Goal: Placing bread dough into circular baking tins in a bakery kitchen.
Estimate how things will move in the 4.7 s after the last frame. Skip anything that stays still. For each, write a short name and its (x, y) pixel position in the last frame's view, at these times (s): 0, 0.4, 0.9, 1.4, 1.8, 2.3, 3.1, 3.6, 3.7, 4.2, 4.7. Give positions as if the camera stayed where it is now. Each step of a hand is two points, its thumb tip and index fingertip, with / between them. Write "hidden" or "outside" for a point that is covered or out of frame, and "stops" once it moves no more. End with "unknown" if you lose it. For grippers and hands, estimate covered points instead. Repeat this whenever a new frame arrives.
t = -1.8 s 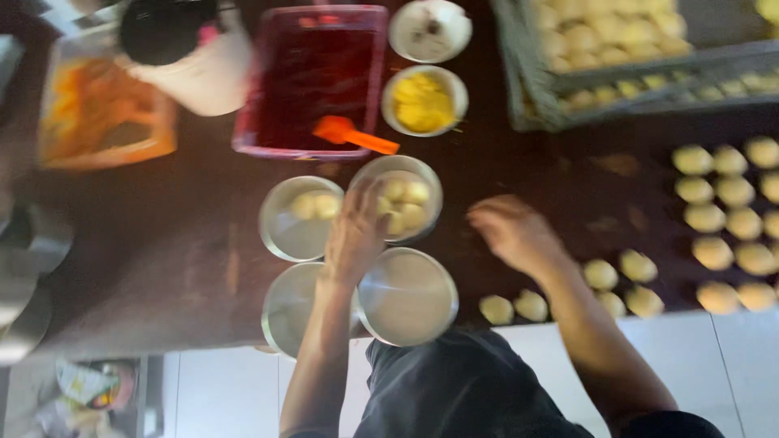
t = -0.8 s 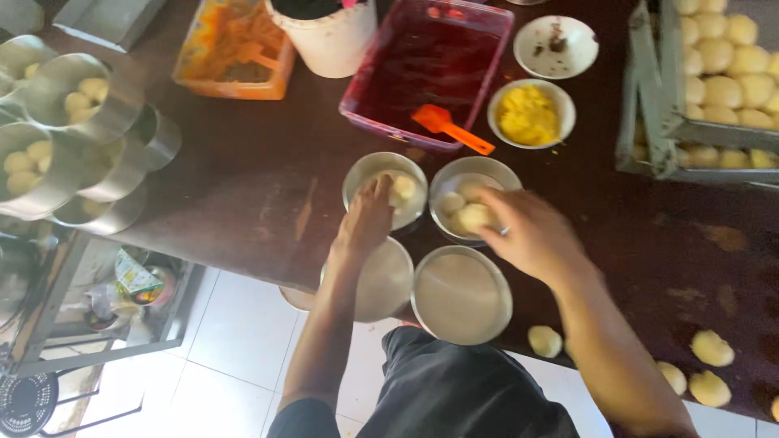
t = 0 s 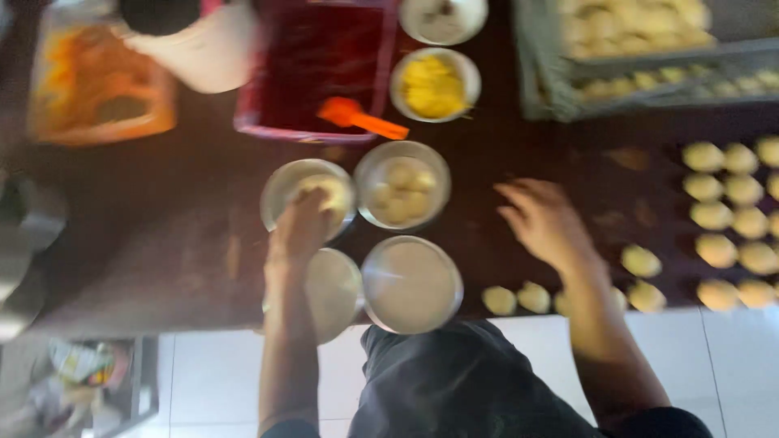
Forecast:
dough ball: (533, 297) (533, 297) (533, 297) (533, 297) (533, 297) (506, 309) (459, 285) (423, 266) stops
dough ball: (565, 302) (565, 302) (565, 302) (565, 302) (565, 302) (565, 302) (565, 302) (565, 302) (566, 313) (471, 277) hidden
dough ball: (613, 301) (613, 301) (613, 301) (613, 301) (613, 301) (613, 301) (613, 301) (616, 309) (616, 311) (536, 272) (496, 277)
dough ball: (640, 260) (628, 249) (297, 222) (302, 224) (306, 225) stops
left hand: (327, 213)/(327, 195) (307, 211)/(310, 200) (221, 254)/(215, 239) (285, 226)/(286, 221) (307, 200)/(304, 192) (486, 306)/(487, 281) (395, 292)/(398, 259) (538, 313)/(546, 282) (567, 331)/(580, 289) (475, 296)/(484, 279) (394, 298)/(396, 273)
right hand: (506, 213)/(504, 188) (615, 255)/(620, 231) (304, 230)/(296, 204) (298, 221)/(286, 204) (487, 223)/(485, 200) (518, 320)/(515, 286) (427, 286)/(410, 263) (589, 289)/(590, 267) (608, 313)/(606, 287) (534, 292)/(540, 261) (418, 316)/(416, 296)

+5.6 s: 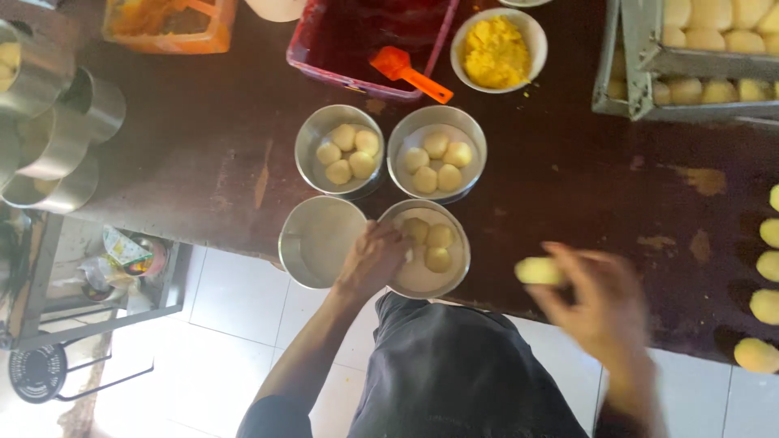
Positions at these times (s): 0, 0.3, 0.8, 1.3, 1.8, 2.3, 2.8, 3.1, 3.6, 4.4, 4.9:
round metal baking tin: (340, 150) (340, 150) (340, 150) (360, 152) (517, 142) (536, 128) stops
round metal baking tin: (437, 153) (437, 153) (437, 153) (456, 154) (640, 164) (653, 161) stops
round metal baking tin: (324, 242) (324, 242) (324, 242) (349, 249) (494, 250) (503, 231) stops
round metal baking tin: (421, 248) (421, 248) (421, 248) (448, 255) (615, 277) (627, 273) stops
dough ball: (538, 271) (417, 268) (571, 290) stops
dough ball: outside outside outside outside outside outside outside (542, 201) (524, 203) (500, 205) (500, 205)
dough ball: outside outside outside outside outside outside outside (646, 213) (593, 213) (528, 213) (528, 213)
left hand: (404, 254)/(410, 243) (400, 241)/(399, 235) (321, 205)/(326, 185) (365, 206)/(371, 199) (516, 202)/(526, 190) (749, 218)/(771, 192) outside (558, 214)/(565, 180) (485, 219)/(496, 193) outside outside
right hand: (534, 293)/(549, 255) (410, 279)/(405, 250) (457, 223)/(463, 212) (455, 208)/(458, 203) (619, 234)/(632, 218) outside outside (660, 235)/(671, 195) (523, 230)/(515, 217) outside outside

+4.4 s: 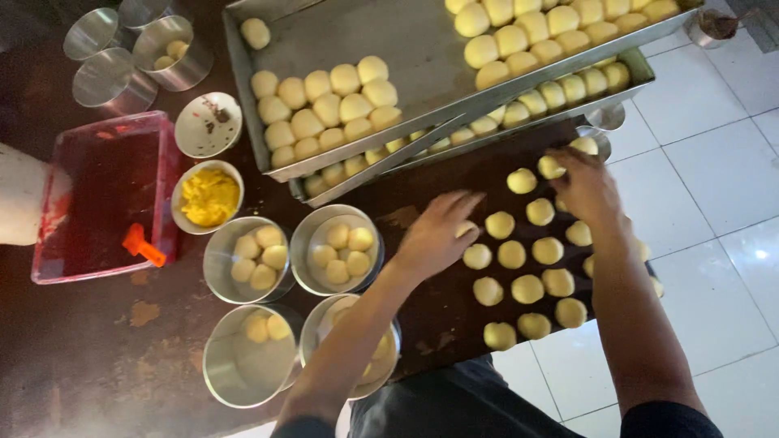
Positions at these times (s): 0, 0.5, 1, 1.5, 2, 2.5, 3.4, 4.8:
round metal baking tin: (248, 260) (248, 260) (248, 260) (248, 260) (248, 260) (248, 260) (248, 260) outside
round metal baking tin: (337, 249) (337, 249) (337, 249) (337, 249) (337, 249) (337, 249) (337, 249) (65, 377)
round metal baking tin: (252, 355) (252, 355) (252, 355) (252, 355) (252, 355) (252, 355) (249, 339) outside
round metal baking tin: (349, 346) (349, 346) (349, 346) (349, 346) (349, 346) (349, 346) (349, 346) (171, 431)
dough ball: (521, 181) (509, 195) (411, 251) (334, 295) (263, 335) (263, 335) hidden hidden
dough ball: (551, 167) (554, 181) (284, 354) (291, 342) (297, 331) (297, 331) hidden hidden
dough ball: (584, 147) (584, 147) (584, 147) (584, 147) (584, 147) (458, 228) (214, 382) hidden
left hand: (478, 232)/(476, 194) (498, 210)/(506, 186) (233, 367)/(235, 352) (252, 354)/(253, 323) (255, 341)/(244, 331) (194, 388)/(160, 377) (206, 357)/(189, 335) outside
right hand: (552, 178)/(551, 152) (546, 195)/(548, 170) (270, 380)/(258, 354) (291, 366)/(288, 350) (515, 199)/(520, 177) unknown

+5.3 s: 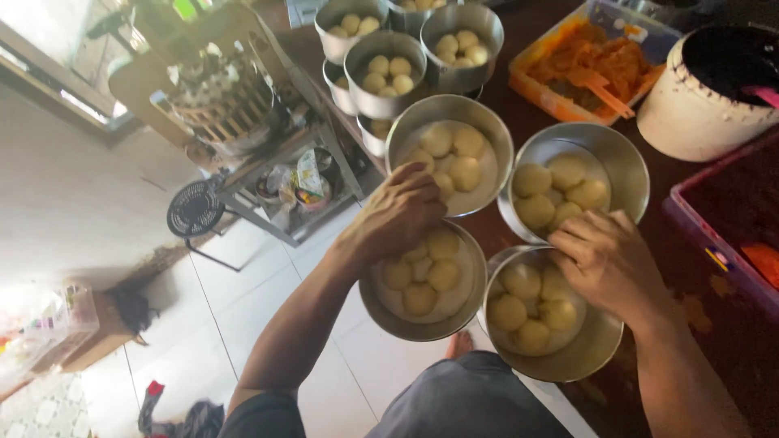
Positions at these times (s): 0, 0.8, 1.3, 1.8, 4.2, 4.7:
round metal baking tin: (449, 156) outside outside outside hidden hidden
round metal baking tin: (573, 185) outside outside outside hidden hidden
round metal baking tin: (422, 280) (360, 14) (367, 35) (351, 13) hidden hidden
round metal baking tin: (554, 314) (459, 38) (458, 54) (441, 51) hidden hidden
left hand: (432, 223)/(439, 215) outside (383, 5)/outside (317, 87)/(331, 70) unknown
right hand: (560, 255)/(557, 242) outside (450, 22)/(463, 1) (572, 160)/(578, 158) outside outside

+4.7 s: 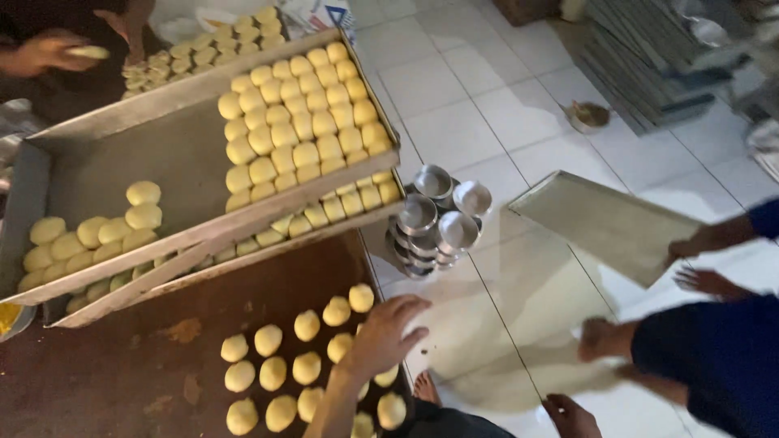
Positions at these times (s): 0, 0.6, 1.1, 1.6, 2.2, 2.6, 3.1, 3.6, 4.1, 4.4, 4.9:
round metal baking tin: (433, 183) (433, 183) (433, 183) (450, 186) (444, 167) (443, 177) (277, 358) (12, 436) (2, 404) (11, 393) (11, 393)
round metal baking tin: (472, 198) (472, 198) (472, 198) (498, 189) (500, 174) (502, 161) (357, 259) (152, 335) (116, 356) (121, 343) (121, 343)
round metal baking tin: (416, 215) (416, 215) (416, 215) (434, 228) (464, 217) (499, 242) (380, 423) outside outside outside outside
round metal baking tin: (456, 231) (456, 231) (456, 231) (484, 227) (514, 218) (539, 209) (445, 322) (213, 428) outside outside outside
dough ball: (234, 348) (234, 348) (234, 348) (234, 348) (234, 348) (234, 348) (234, 348) (234, 348) (234, 348) (234, 348) (243, 310)
dough ball: (268, 339) (268, 339) (268, 339) (268, 339) (268, 339) (268, 339) (268, 339) (268, 339) (268, 339) (268, 339) (263, 321)
left hand: (428, 330)/(428, 303) (462, 235)/(459, 226) (449, 215)/(443, 207) (449, 204)/(444, 202) (461, 198)/(463, 195) (472, 208)/(471, 201) (326, 391)/(325, 370) outside outside/(14, 425) outside/(13, 407) (263, 323)/(268, 301)
right hand: (545, 398)/(550, 395) (502, 272)/(505, 273) (498, 214)/(502, 200) (487, 202)/(489, 204) unknown

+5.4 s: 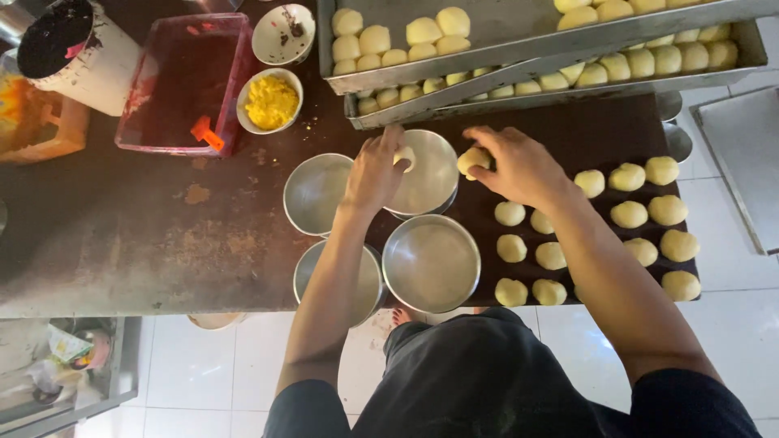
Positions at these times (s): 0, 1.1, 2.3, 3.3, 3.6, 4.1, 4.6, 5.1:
dough ball: (403, 158) (424, 164) (424, 164) (424, 164) (424, 164) (424, 164) hidden hidden
dough ball: (473, 162) (444, 169) (444, 169) (444, 169) (444, 169) (444, 169) hidden hidden
dough ball: (589, 183) (589, 183) (423, 190) hidden hidden (407, 177) hidden hidden
dough ball: (627, 176) (650, 168) (432, 188) hidden hidden (438, 191) hidden hidden
dough ball: (661, 170) (661, 170) (661, 170) (410, 185) (418, 191) (416, 194) hidden hidden
dough ball: (509, 213) (509, 213) (509, 213) hidden hidden (514, 215) (330, 173) hidden
dough ball: (542, 220) (542, 220) (542, 220) (542, 220) (542, 220) (546, 221) (392, 182) hidden
left hand: (409, 161)/(407, 136) (588, 185)/(598, 146) (414, 175)/(417, 149) (355, 170)/(360, 154) (402, 184)/(409, 178) (515, 229)/(525, 210) (340, 180)/(331, 153) (337, 185)/(342, 162)
right hand: (472, 171)/(471, 134) (641, 180)/(641, 148) (445, 195)/(440, 177) (415, 195)/(412, 166) (434, 202)/(424, 180) (542, 238)/(538, 226) (393, 194)/(381, 167) (370, 190)/(362, 175)

